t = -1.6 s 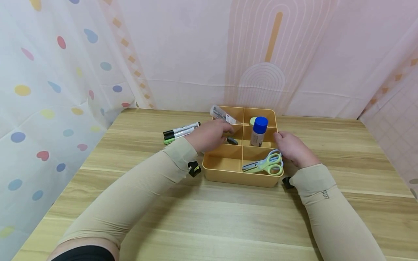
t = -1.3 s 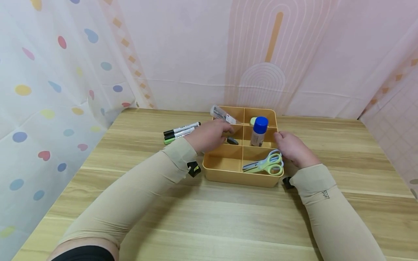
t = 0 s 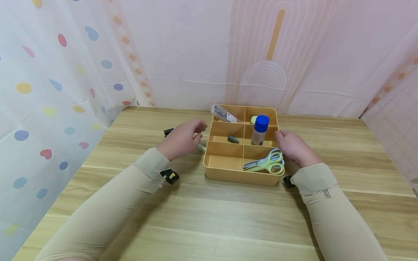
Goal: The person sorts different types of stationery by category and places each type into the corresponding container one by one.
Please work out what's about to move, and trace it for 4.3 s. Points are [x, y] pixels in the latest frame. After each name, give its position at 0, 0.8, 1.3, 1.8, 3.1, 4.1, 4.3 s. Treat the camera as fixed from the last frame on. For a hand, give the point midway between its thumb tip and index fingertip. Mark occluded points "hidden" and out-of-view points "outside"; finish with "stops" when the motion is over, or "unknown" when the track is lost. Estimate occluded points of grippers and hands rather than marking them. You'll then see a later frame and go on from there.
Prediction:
small pale green eraser: [202, 148] [202, 148] [203, 147] [203, 148] [198, 134] [215, 126] [219, 129]
left hand: [195, 132] [195, 148] [195, 149] [196, 150] [191, 136] [207, 129] [211, 131]

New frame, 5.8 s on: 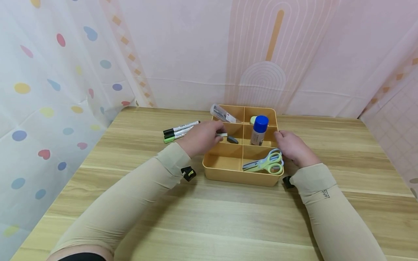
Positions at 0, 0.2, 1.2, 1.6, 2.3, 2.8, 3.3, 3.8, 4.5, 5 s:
small pale green eraser: [222, 135] [223, 136] [229, 142] stops
left hand: [214, 137] [214, 137] [206, 131] [191, 126] [173, 126] [167, 126] [168, 126] [168, 127] [175, 125] [175, 126]

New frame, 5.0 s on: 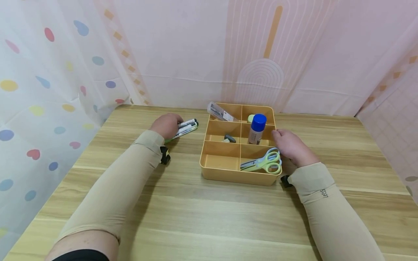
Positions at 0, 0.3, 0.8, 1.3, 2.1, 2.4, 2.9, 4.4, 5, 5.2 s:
white marker with black cap: [182, 124] [181, 123] [179, 120] [178, 119] [187, 120] [190, 123] [195, 134] [205, 155] [212, 156] [214, 156]
left hand: [171, 125] [171, 125] [169, 122] [169, 120] [176, 121] [180, 125] [185, 133] [193, 154] [198, 155] [200, 155]

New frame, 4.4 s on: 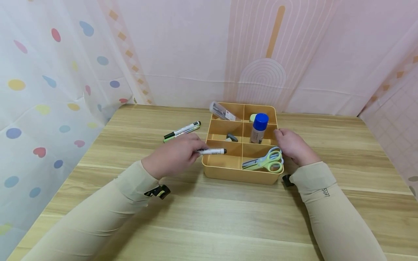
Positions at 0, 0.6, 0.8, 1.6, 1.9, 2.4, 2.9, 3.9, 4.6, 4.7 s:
white marker with black cap: [207, 152] [213, 153] [215, 153] [221, 156] [224, 157] [225, 158] [226, 158] stops
left hand: [195, 152] [201, 154] [202, 154] [210, 158] [211, 158] [212, 159] [213, 158] [214, 159] [219, 157] [219, 157]

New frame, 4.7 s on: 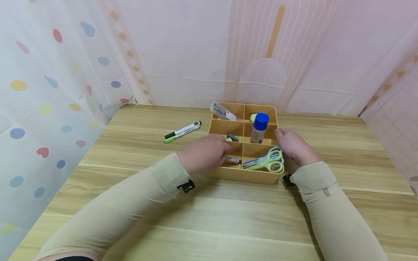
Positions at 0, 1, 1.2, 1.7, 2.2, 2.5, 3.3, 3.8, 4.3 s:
left hand: [219, 157] [213, 140] [207, 135] [191, 129] [179, 128] [174, 130] [169, 133] stops

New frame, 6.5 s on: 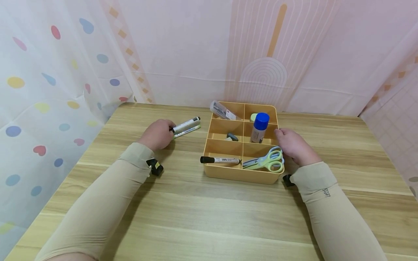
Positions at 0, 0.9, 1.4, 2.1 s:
white marker with black cap: [183, 125] [188, 125] [194, 130] [203, 138]
left hand: [166, 130] [168, 131] [172, 135] [180, 141]

